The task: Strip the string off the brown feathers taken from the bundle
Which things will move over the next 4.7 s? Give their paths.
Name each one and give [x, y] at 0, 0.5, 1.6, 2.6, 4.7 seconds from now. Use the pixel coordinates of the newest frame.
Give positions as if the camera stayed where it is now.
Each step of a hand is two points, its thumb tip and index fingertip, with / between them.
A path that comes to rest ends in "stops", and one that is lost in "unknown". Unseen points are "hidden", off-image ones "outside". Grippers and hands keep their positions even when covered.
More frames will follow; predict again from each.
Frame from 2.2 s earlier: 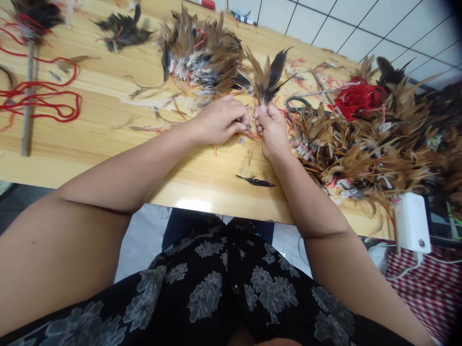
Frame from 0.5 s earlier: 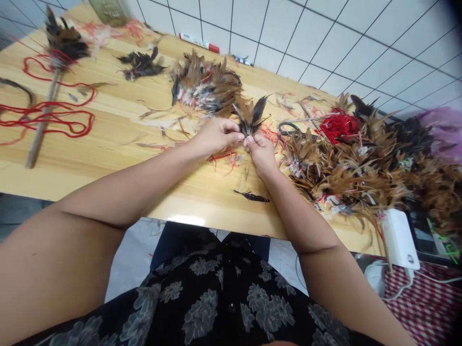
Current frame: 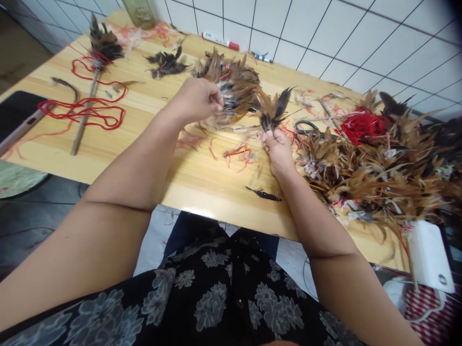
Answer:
left hand: [222, 111]/[220, 111] [222, 129]/[216, 119] [260, 125]/[247, 122] [261, 131]/[253, 124] [231, 116]/[225, 108]
right hand: [258, 121]/[265, 140] [260, 121]/[266, 140] [258, 121]/[258, 140] [251, 125]/[252, 141] [265, 114]/[268, 135]

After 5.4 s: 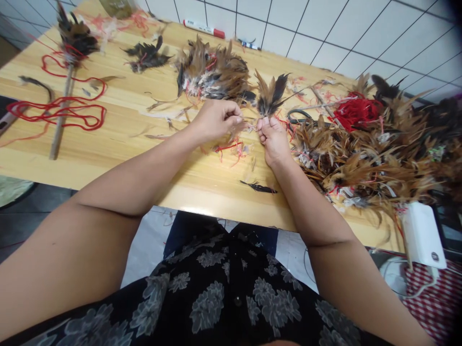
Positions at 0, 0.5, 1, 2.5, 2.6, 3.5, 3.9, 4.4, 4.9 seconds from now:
small bunch of brown and black feathers tied with string: [269, 98] [261, 104] [257, 106] [249, 103] [249, 104] [259, 100] [263, 98] [261, 99] [247, 105]
left hand: [238, 122]/[239, 124] [238, 119]/[239, 126] [233, 118]/[235, 125] [255, 126]/[245, 125] [257, 126]/[245, 125] [242, 120]/[243, 116] [236, 130]/[228, 131] [241, 124]/[235, 122] unknown
right hand: [255, 113]/[260, 127] [250, 113]/[251, 132] [245, 115]/[247, 131] [239, 124]/[248, 139] [239, 124]/[247, 139] [247, 112]/[249, 131] [254, 108]/[256, 128] [250, 114]/[260, 129] [242, 120]/[253, 136]

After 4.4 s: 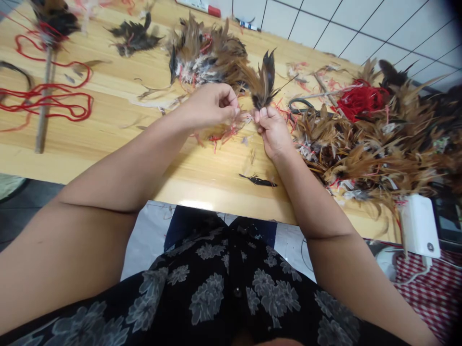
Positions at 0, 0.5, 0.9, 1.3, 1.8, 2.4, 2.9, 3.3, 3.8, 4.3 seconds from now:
small bunch of brown and black feathers tied with string: [261, 86] [246, 93] [254, 88] [259, 86] [279, 80] [283, 73] [281, 75] [263, 84] [243, 95] [267, 87]
right hand: [249, 103]/[259, 120] [241, 110]/[253, 128] [245, 104]/[253, 121] [248, 101]/[262, 120] [261, 108]/[276, 116] [260, 111]/[279, 115] [259, 114]/[277, 115] [250, 110]/[270, 120] [237, 117]/[255, 124] [255, 99]/[270, 113]

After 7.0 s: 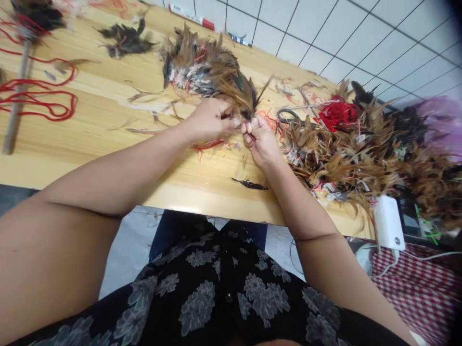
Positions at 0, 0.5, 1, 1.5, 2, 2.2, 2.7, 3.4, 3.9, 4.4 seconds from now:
left hand: [243, 123]/[237, 127] [246, 131]/[240, 138] [242, 128]/[244, 123] [245, 126]/[240, 124] [241, 124]/[244, 124] [242, 119]/[244, 119] [245, 126]/[247, 123] [243, 116]/[248, 116] [241, 115]/[242, 118] [244, 116]/[242, 119]
right hand: [238, 117]/[251, 127] [235, 127]/[248, 127] [233, 129]/[245, 129] [232, 128]/[241, 128] [234, 124]/[245, 132] [235, 120]/[244, 131] [234, 127]/[247, 132] [235, 116]/[244, 130] [236, 117]/[241, 130] [233, 120]/[239, 130]

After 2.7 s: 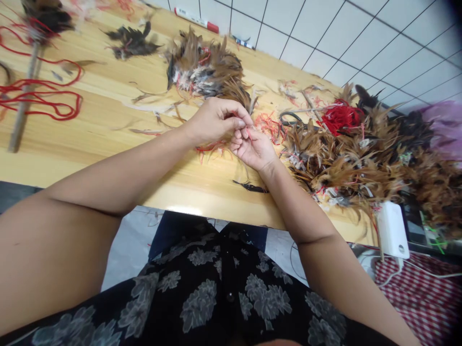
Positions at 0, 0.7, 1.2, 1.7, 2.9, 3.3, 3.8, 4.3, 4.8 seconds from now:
small bunch of brown and black feathers tied with string: [243, 102] [238, 105] [241, 103] [240, 105] [233, 119] [233, 118] [235, 118] [235, 119] [240, 114]
left hand: [247, 128]/[249, 126] [245, 118]/[251, 119] [243, 117]/[244, 120] [247, 118]/[244, 121] [239, 128]/[237, 123] [239, 123]/[230, 118] [238, 129]/[230, 122] stops
right hand: [236, 129]/[249, 134] [238, 118]/[246, 133] [239, 119]/[243, 132] [236, 122]/[241, 132] [233, 121]/[241, 129] [235, 123]/[246, 129] [243, 121]/[255, 126] [246, 114]/[258, 123] [248, 119]/[256, 123]

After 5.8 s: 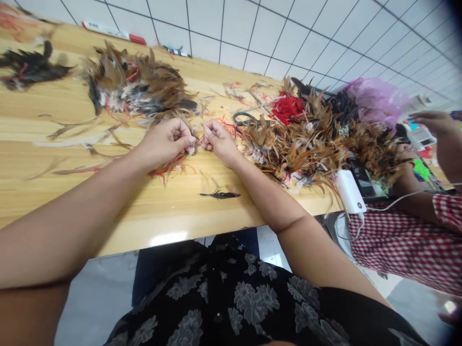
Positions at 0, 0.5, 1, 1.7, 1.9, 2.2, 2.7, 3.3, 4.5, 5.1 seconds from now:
small bunch of brown and black feathers tied with string: [188, 133] [185, 132] [181, 130] [180, 127] [182, 132] [184, 132] [182, 132] [181, 131] [189, 134] [190, 134]
left hand: [200, 141]/[188, 141] [190, 134]/[184, 132] [193, 130]/[183, 129] [196, 147]/[194, 145] [199, 137]/[193, 136] [195, 138]/[195, 132] [196, 137]/[191, 133] [200, 146]/[192, 144] [198, 138]/[194, 134] [201, 143]/[192, 137]
right hand: [192, 126]/[206, 133] [188, 124]/[206, 142] [197, 114]/[217, 131] [185, 118]/[205, 138] unknown

